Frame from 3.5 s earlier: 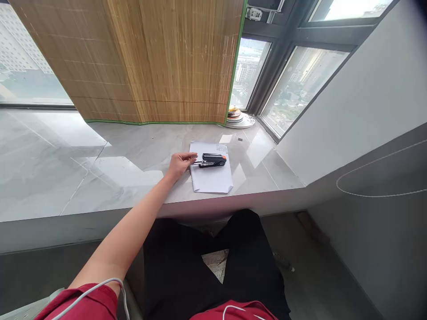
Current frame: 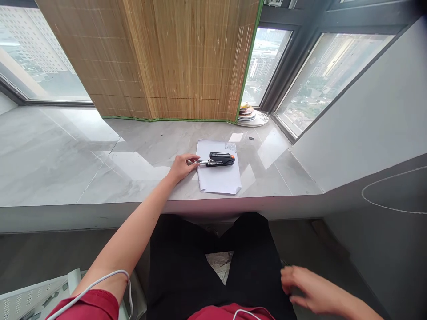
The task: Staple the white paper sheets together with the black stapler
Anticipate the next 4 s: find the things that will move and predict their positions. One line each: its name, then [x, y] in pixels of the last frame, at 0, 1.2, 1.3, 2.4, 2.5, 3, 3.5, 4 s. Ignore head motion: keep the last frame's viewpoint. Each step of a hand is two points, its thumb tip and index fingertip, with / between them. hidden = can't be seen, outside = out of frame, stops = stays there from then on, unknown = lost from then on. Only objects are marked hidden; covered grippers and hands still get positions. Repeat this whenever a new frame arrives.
black stapler: [221, 159] [229, 146] [238, 141] [234, 147] [233, 146] [231, 147] stops
white paper sheets: [219, 169] [213, 174] [214, 175] stops
left hand: [200, 164]/[201, 159] [198, 155]/[196, 156] [200, 151]/[200, 150] [217, 162]/[226, 156] stops

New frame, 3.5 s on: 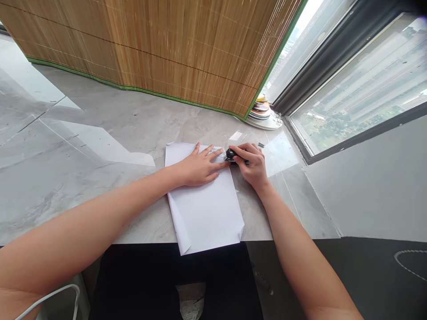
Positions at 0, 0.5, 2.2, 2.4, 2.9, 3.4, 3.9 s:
black stapler: [233, 156] [231, 157] [212, 156] [195, 164] [198, 168] [233, 169] [138, 177]
white paper sheets: [203, 197] [203, 197] [199, 190] [199, 190] [199, 190] [232, 190] [147, 184]
left hand: [219, 175]/[230, 167] [218, 173]/[230, 166] [182, 112]/[175, 125] [160, 109]/[152, 120] stops
right hand: [235, 154]/[227, 147] [233, 155]/[223, 149] [214, 165]/[218, 156] [198, 174]/[200, 165] [253, 152]/[252, 164] [231, 181]/[230, 161] [286, 168]/[287, 176]

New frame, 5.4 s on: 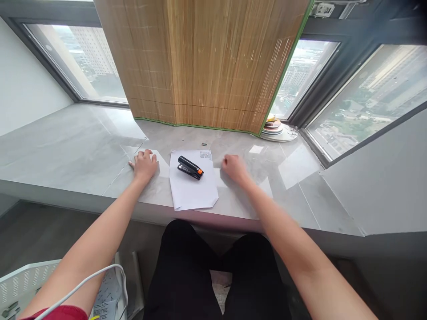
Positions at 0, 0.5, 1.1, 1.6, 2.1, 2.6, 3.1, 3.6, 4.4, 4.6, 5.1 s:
black stapler: [190, 167] [190, 167] [190, 167] [190, 167] [243, 176] [242, 178] [244, 176] [244, 177] [235, 185] [230, 189] [241, 174]
white paper sheets: [193, 180] [193, 180] [193, 180] [204, 182] [244, 188] stops
left hand: [154, 157]/[153, 154] [88, 183]/[85, 170] [179, 202]/[186, 194] [210, 185]/[191, 173] [244, 188]/[229, 175] [221, 183]/[222, 172] [220, 183]/[221, 173] [220, 183]/[218, 169] [202, 169]/[217, 166] [205, 172]/[214, 167] [203, 181]/[201, 184]
right hand: [226, 161]/[225, 165] [260, 178]/[258, 183] [260, 178]/[258, 183] [260, 178]/[258, 183] [252, 179]/[252, 176] [252, 181]/[248, 176] [252, 180]/[252, 175] [251, 181]/[254, 177] [248, 190]/[233, 185] [241, 196]/[227, 194] [242, 179]/[244, 173]

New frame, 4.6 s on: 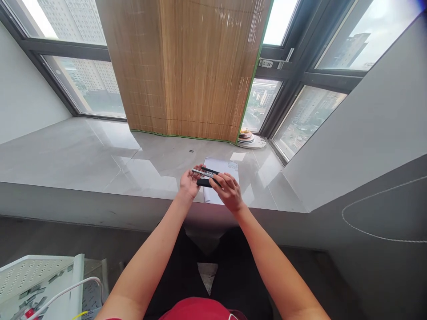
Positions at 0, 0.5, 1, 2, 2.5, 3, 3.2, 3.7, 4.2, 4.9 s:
black stapler: [208, 177] [220, 171] stops
small strip of staples: [191, 151] [191, 151] [191, 151] [191, 151] [191, 151] [196, 156] [198, 159] [204, 166] hidden hidden
left hand: [191, 169]/[198, 165] [189, 177]/[187, 178] [206, 172]/[218, 175] [186, 177]/[183, 172] [185, 176]/[182, 172] [192, 155]/[197, 152] [192, 158]/[196, 157] [206, 165]/[209, 162] [209, 172]/[211, 173] [200, 172]/[203, 166]
right hand: [216, 184]/[206, 181] [222, 176]/[223, 171] [208, 186]/[205, 188] [251, 157]/[248, 154] [242, 161]/[240, 164] [221, 177]/[220, 168] stops

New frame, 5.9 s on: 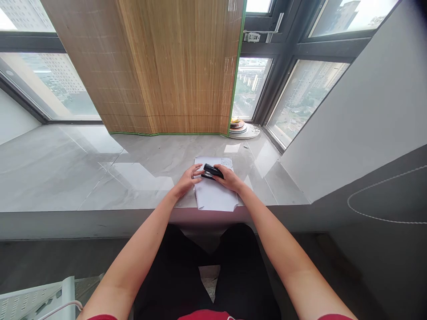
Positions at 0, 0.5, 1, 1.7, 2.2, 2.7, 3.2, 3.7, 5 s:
black stapler: [212, 172] [212, 172] [226, 170] [249, 170] [214, 174] [235, 163] [234, 168] [237, 165] [233, 166]
white paper sheets: [216, 186] [214, 185] [228, 182] [251, 182] [216, 187] [206, 186] [209, 190] [215, 188] [214, 194]
left hand: [201, 180]/[203, 166] [190, 174]/[191, 167] [179, 171]/[178, 165] [179, 171]/[178, 165] [176, 169]/[177, 165] [203, 174]/[209, 168] [221, 188]/[218, 177] [215, 179]/[223, 174] [220, 182]/[229, 173]
right hand: [213, 177]/[211, 169] [214, 177]/[211, 168] [229, 176]/[229, 171] [250, 175]/[250, 169] [217, 180]/[218, 173] [232, 167]/[233, 161] [233, 170]/[228, 163] [235, 167]/[231, 158] [234, 164]/[226, 158]

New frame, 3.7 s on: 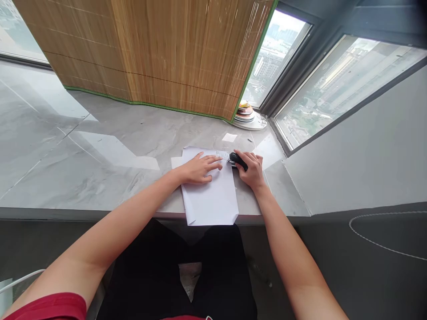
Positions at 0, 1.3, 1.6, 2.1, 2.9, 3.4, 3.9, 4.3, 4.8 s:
black stapler: [238, 161] [233, 161] [232, 161] [231, 162] [230, 162] [230, 163] [236, 158] [243, 154] [197, 157]
white paper sheets: [209, 186] [207, 192] [207, 192] [207, 192] [207, 192] [207, 192] [206, 192] [206, 190] [200, 185]
left hand: [211, 176]/[222, 170] [217, 180]/[229, 170] [217, 180]/[229, 170] [218, 181]/[229, 170] [217, 181]/[230, 170] [217, 181]/[229, 170] [216, 180]/[229, 169] [211, 156]/[218, 151] [167, 145]/[175, 142]
right hand: [237, 163]/[233, 151] [237, 161]/[228, 152] [236, 162]/[227, 153] [236, 162]/[226, 152] [235, 162]/[225, 152] [232, 163]/[221, 157] [241, 158]/[235, 147] [241, 157]/[241, 146] [200, 160]/[198, 154]

